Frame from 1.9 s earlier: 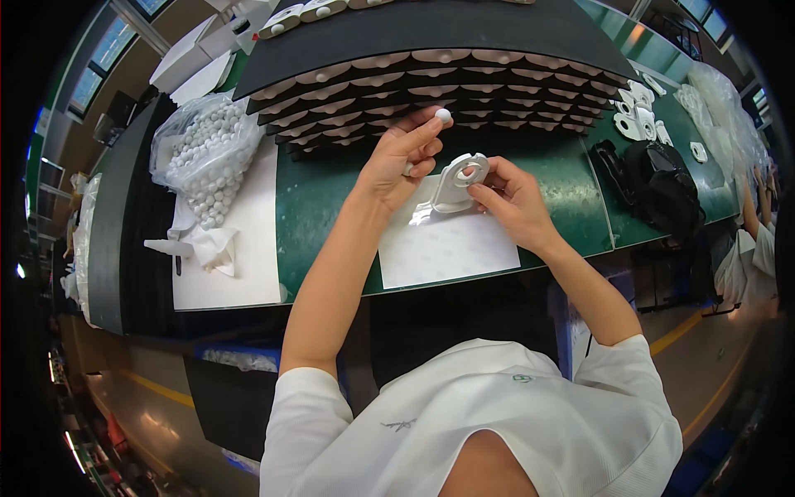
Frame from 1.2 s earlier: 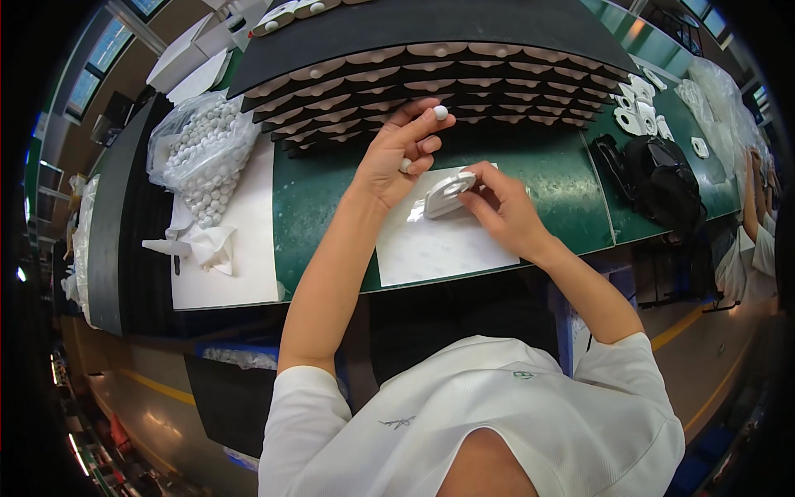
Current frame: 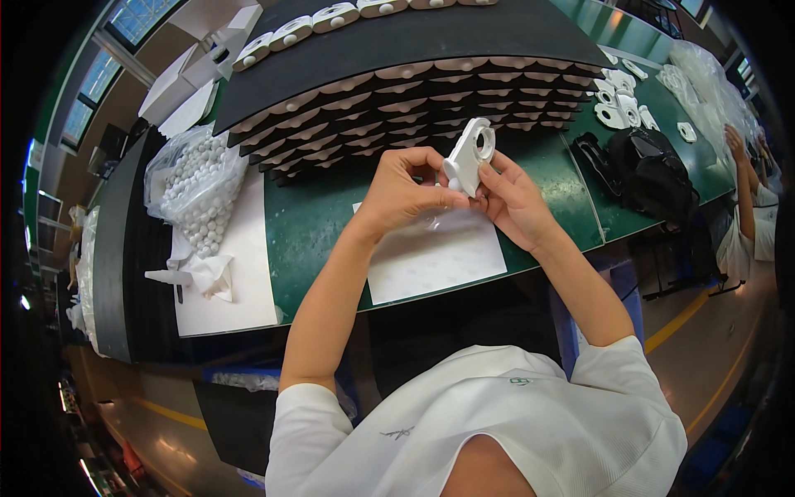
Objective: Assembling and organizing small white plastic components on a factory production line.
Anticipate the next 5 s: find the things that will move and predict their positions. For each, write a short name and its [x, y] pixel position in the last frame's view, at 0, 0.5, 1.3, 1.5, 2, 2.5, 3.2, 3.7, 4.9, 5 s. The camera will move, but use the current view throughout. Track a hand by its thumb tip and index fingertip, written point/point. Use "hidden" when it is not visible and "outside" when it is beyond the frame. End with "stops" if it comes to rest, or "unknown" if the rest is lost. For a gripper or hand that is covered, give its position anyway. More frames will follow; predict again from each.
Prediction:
white plastic housing with round hole: [470, 155] [461, 149] [468, 138] [464, 106] outside outside stops
white plastic housing with round hole: hidden hidden hidden hidden hidden hidden [651, 62] [439, 192] [494, 150] [494, 150]
small white plastic ball: [455, 185] hidden hidden hidden hidden [521, 4] stops
small white plastic ball: hidden hidden hidden hidden [394, 175] [411, 149] [413, 135] [401, 122] [441, 154] [446, 160]
left hand: [461, 203]/[448, 180] [471, 182]/[442, 165] [475, 183]/[449, 161] [466, 170]/[452, 153] [398, 136]/[410, 145] [407, 144]/[416, 142] [406, 133]/[416, 125] [392, 123]/[405, 124] [441, 167]/[436, 142] [446, 174]/[442, 150]
right hand: [485, 165]/[467, 153] [484, 153]/[467, 155] [513, 139]/[502, 121] [533, 101]/[532, 69] outside [597, 35]/[593, 27] [657, 75]/[658, 72] [459, 196]/[450, 187] [497, 159]/[484, 148] [497, 159]/[484, 147]

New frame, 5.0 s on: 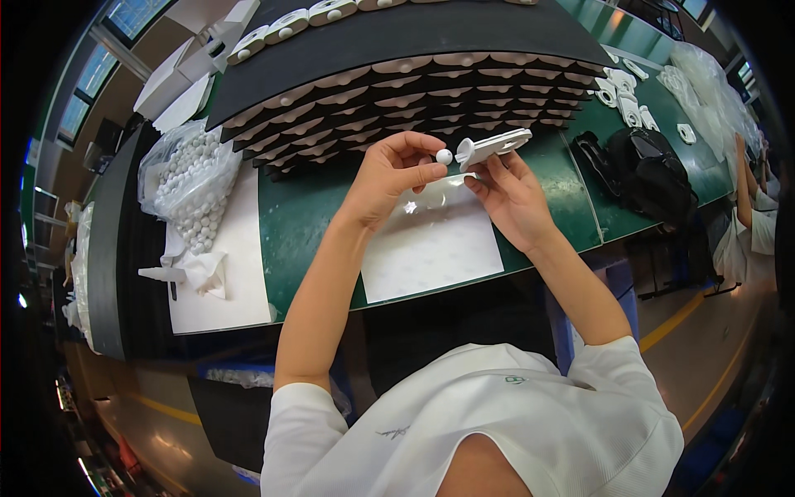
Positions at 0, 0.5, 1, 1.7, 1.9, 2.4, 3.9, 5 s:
white plastic housing with round hole: [493, 147] [486, 150] [482, 125] outside stops
small white plastic ball: [443, 157] [449, 163] [508, 76] [556, 8] stops
crumpled white cloth: [202, 272] [202, 272] [202, 272] [202, 272] [202, 272] [202, 272] [371, 321] [472, 284]
left hand: [444, 171]/[439, 146] [450, 179]/[447, 157] [448, 181]/[446, 135] [425, 135]/[440, 133] [425, 135]/[441, 134] [423, 143]/[422, 127] [337, 321]/[330, 317] [473, 314]/[446, 263]
right hand: [496, 157]/[482, 144] [491, 157]/[479, 145] [508, 126]/[501, 101] outside outside/[551, 1] [585, 9]/outside [401, 352]/[395, 329] [495, 277]/[478, 277]

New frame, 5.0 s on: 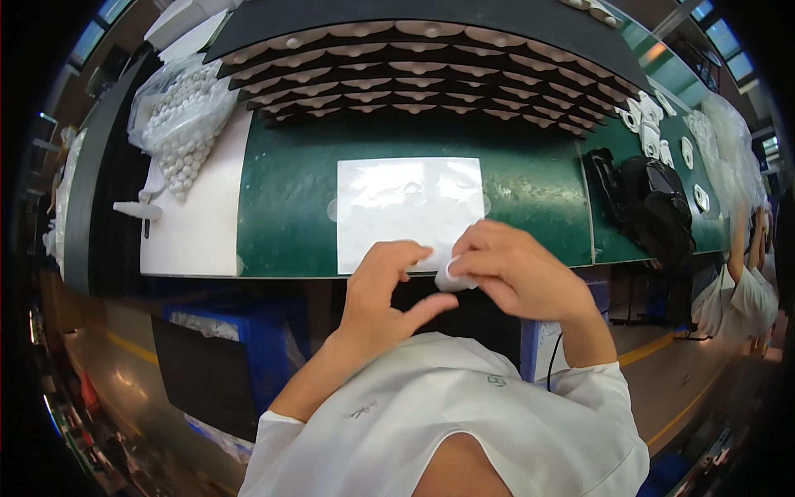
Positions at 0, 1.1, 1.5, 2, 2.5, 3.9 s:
white plastic housing with round hole: hidden [635, 131] [647, 109] [623, 115] [618, 167] [564, 161]
crumpled white cloth: [453, 276] [189, 215] stops
left hand: [448, 307]/[430, 249] [210, 203]/[181, 188] [219, 200]/[189, 178] [231, 196]/[203, 174] [162, 135]/[156, 114] [228, 78]/[227, 57]
right hand: [478, 274]/[461, 270] [634, 132]/[650, 132] [645, 113]/[640, 116] [624, 135]/[635, 103] [611, 179]/[626, 165] [568, 176]/[574, 167]

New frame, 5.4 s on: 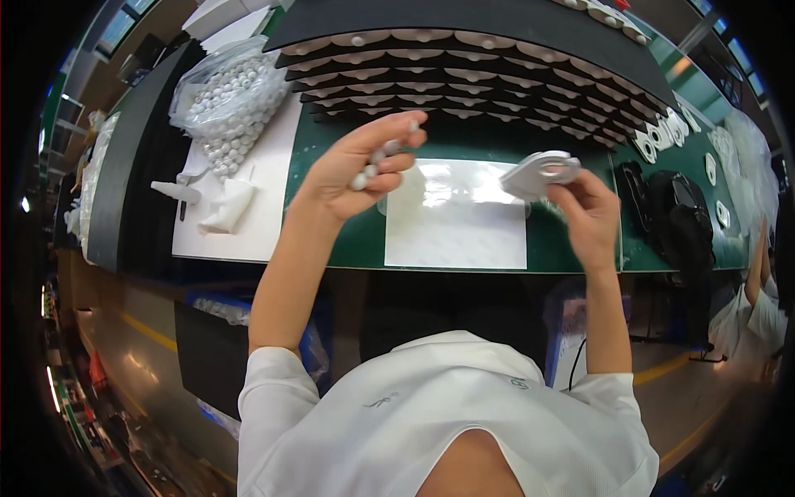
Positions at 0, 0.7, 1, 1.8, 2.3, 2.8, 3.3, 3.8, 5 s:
white plastic housing with round hole: [539, 175] [475, 179] [465, 187] [542, 147] [534, 143] outside [304, 15] stops
small white plastic ball: [414, 125] [464, 105] [456, 100] [492, 144] [497, 154] [362, 17] [299, 30] stops
handful of small white balls: [371, 168] [424, 148] [422, 144] [454, 147] [453, 150] [423, 147] [423, 151] [421, 157] [418, 159]
left hand: [398, 113]/[420, 115] [456, 101]/[469, 98] [446, 96]/[463, 99] [489, 149]/[496, 135] [494, 162]/[490, 141] [442, 99]/[459, 106] [443, 126]/[450, 110] [435, 95]/[457, 117] [457, 112]/[466, 106]
right hand: [553, 188]/[552, 175] [492, 186]/[493, 175] [486, 190]/[485, 179] [542, 154]/[532, 139] [536, 154]/[530, 138] outside [308, 0]/[336, 4] [696, 48]/[695, 40] [568, 192]/[578, 175]

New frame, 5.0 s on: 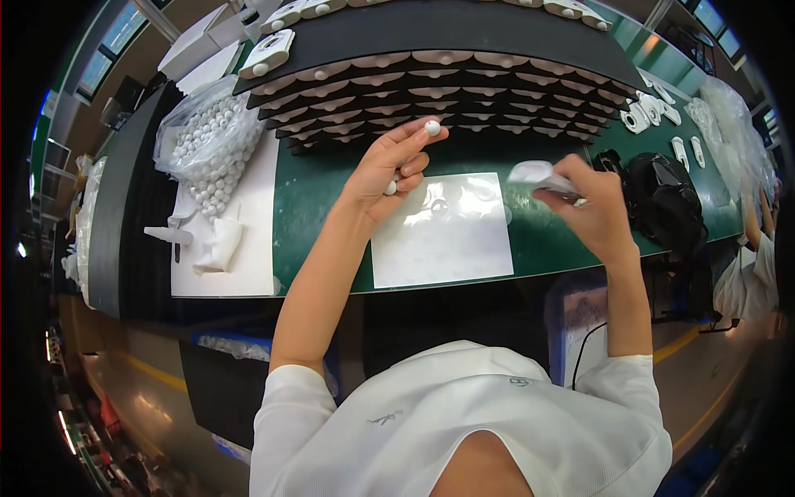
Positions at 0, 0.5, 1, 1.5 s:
white plastic housing with round hole: [544, 180] [461, 181] [453, 193] [464, 184]
right hand: [545, 193]/[553, 175] [474, 190]/[468, 177] [468, 199]/[466, 187] [475, 191]/[472, 175]

